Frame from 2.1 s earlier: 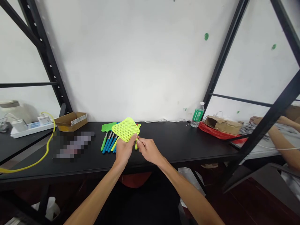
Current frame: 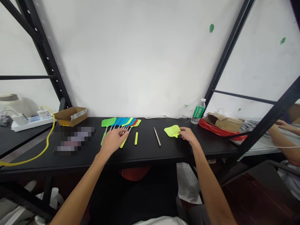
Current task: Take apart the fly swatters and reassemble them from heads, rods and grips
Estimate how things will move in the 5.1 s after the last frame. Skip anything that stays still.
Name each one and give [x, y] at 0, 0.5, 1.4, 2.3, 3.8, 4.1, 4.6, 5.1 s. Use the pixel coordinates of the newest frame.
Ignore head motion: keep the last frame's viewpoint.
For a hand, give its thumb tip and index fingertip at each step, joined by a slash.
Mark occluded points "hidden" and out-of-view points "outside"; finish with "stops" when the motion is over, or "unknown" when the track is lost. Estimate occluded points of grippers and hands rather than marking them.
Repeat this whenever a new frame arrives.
metal rod: [157, 137] [164, 136] [154, 138] [145, 136] stops
yellow swatter head: [138, 122] [138, 122] [138, 122] [138, 122] [192, 113] [200, 109] [177, 107] [138, 120]
metal rod: [130, 129] [130, 129] [130, 129] [130, 129] [175, 137] [186, 132] [175, 134] [164, 152]
yellow grip: [123, 143] [123, 143] [123, 143] [127, 138] [164, 151] [132, 132] [135, 135] [131, 137]
left hand: [129, 132]/[127, 133] [117, 138]/[115, 139] [120, 139]/[118, 138] [127, 141]/[122, 144] [164, 147]/[161, 160] [134, 138]/[133, 134] [134, 138]/[131, 133] [147, 133]/[149, 134]
right hand: [178, 131]/[178, 128] [172, 133]/[174, 131] [158, 139]/[163, 142] [146, 148]/[147, 139] [184, 117]/[184, 123] [191, 116]/[192, 119] [175, 118]/[173, 120] [150, 133]/[150, 139]

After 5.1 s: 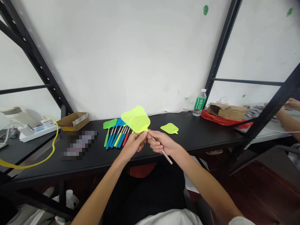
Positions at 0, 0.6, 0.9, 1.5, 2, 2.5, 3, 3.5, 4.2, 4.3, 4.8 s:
yellow swatter head: [136, 119] [78, 118] [84, 117] [89, 118] [94, 119] [97, 120] [99, 120] [142, 131] [164, 128] stops
metal rod: [162, 150] [161, 153] [156, 136] [146, 130] [148, 134] [144, 136] [136, 134] stops
yellow grip: [133, 136] [127, 138] [127, 138] [127, 138] [127, 138] [127, 138] [127, 138] [127, 138] [127, 138] [127, 138] [138, 132]
left hand: [146, 132]/[150, 132] [117, 122]/[124, 125] [108, 119]/[115, 124] [113, 120]/[122, 126] [119, 122]/[126, 128] [121, 121]/[129, 128] [124, 122]/[131, 129] [153, 139]/[155, 151] [151, 142]/[148, 135] [152, 141]/[150, 134] [154, 140]/[149, 131]
right hand: [149, 131]/[150, 138] [145, 134]/[147, 141] [150, 126]/[150, 124] [149, 130]/[149, 123] [151, 129]/[150, 124] [151, 132]/[150, 127] [149, 133]/[147, 128] [152, 128]/[151, 123] [164, 133]/[164, 127] stops

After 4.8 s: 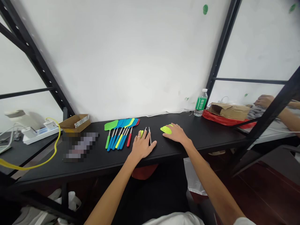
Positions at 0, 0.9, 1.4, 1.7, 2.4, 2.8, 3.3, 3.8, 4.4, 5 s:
metal rod: [146, 130] [146, 130] [148, 133] [151, 131] [152, 131] stops
metal rod: [150, 136] [151, 132] [151, 132] [154, 130] [155, 131] stops
red swatter head: [138, 122] [138, 122] [138, 122] [138, 122] [138, 122] [138, 122] [138, 122] [138, 121] [170, 106] [185, 112]
metal rod: [131, 130] [131, 130] [131, 130] [131, 130] [131, 130] [131, 130] [131, 130] [130, 129] [156, 119] [173, 130]
red grip: [129, 140] [129, 140] [129, 140] [129, 140] [129, 140] [129, 140] [129, 140] [128, 134] [145, 130] [168, 143]
left hand: [155, 141]/[150, 132] [145, 142]/[146, 136] [145, 142]/[149, 139] [146, 141]/[149, 138] [145, 142]/[147, 137] [145, 141]/[146, 137] [133, 137]/[130, 135] [127, 137]/[123, 142] [142, 135]/[141, 134] [167, 146]/[165, 158]
right hand: [164, 134]/[166, 125] [150, 142]/[147, 138] [150, 143]/[149, 141] [153, 139]/[152, 138] [152, 140]/[150, 136] unknown

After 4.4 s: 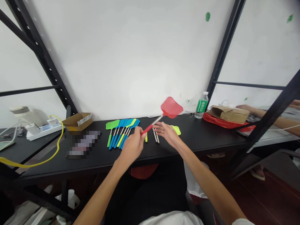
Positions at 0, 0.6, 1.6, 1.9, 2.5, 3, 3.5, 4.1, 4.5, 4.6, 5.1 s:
red swatter head: [172, 108] [187, 113] [197, 106] [201, 107] [185, 105] [194, 99] [217, 99] [182, 101] [174, 103] [166, 107] [138, 121]
metal rod: [157, 120] [174, 130] [183, 127] [180, 128] [177, 129] [183, 128] [192, 132] [182, 132] [181, 134] [180, 137] [167, 158]
red grip: [147, 129] [172, 141] [174, 148] [172, 138] [177, 143] [186, 144] [165, 146] [143, 134] [137, 135] stops
left hand: [144, 134]/[143, 134] [169, 145]/[166, 157] [171, 145]/[170, 159] [173, 148]/[172, 145] [185, 148]/[172, 152] [194, 149]/[180, 154] [166, 149]/[164, 148] [140, 138]/[137, 128] [143, 136]/[141, 129] [147, 136]/[147, 130] [148, 134]/[154, 137]
right hand: [162, 122]/[156, 123] [179, 113]/[174, 122] [192, 110]/[185, 119] [179, 113]/[180, 123] [178, 114]/[176, 123] [187, 111]/[184, 121] [201, 104]/[201, 113] [182, 115]/[178, 117] [178, 115]/[175, 122] [172, 119]/[170, 126] [150, 136]/[157, 144]

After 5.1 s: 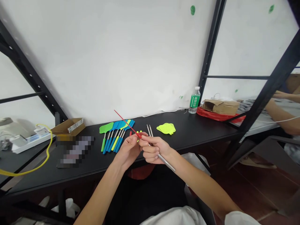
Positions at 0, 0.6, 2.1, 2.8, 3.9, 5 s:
red swatter head: [127, 123] [106, 119] [132, 124] [167, 128] stops
metal rod: [161, 157] [154, 163] [159, 133] stops
blue swatter head: [132, 123] [132, 123] [132, 123] [132, 123] [133, 122] [170, 106]
metal rod: [123, 134] [123, 134] [123, 134] [123, 134] [122, 133] [160, 124]
blue grip: [119, 145] [119, 145] [119, 145] [119, 145] [118, 141] [155, 136]
left hand: [137, 136]/[145, 138] [120, 128]/[119, 133] [133, 136]/[131, 140] [119, 144]/[116, 143] [117, 137]/[114, 144] [154, 140]/[154, 150]
right hand: [141, 138]/[148, 146] [137, 139]/[138, 149] [147, 121]/[142, 124] [173, 124]/[174, 124] [171, 124]/[172, 123] [163, 114]/[159, 124]

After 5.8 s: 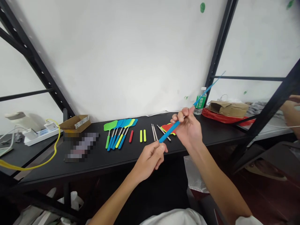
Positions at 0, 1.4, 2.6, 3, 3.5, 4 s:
blue swatter head: [211, 86] [189, 89] [137, 119] [119, 117] [115, 116] hidden
metal rod: [186, 115] [188, 123] [159, 156] [157, 155] [149, 129] [150, 134]
blue grip: [169, 133] [137, 131] hidden [136, 138] stops
left hand: [164, 144]/[166, 152] [140, 136]/[135, 144] [144, 131]/[146, 141] [130, 126]/[132, 129] [124, 126]/[127, 127] unknown
right hand: [192, 104]/[186, 118] [191, 103]/[188, 111] [146, 133]/[149, 142] [144, 135]/[147, 144] [146, 125]/[147, 116] [147, 126]/[146, 123]

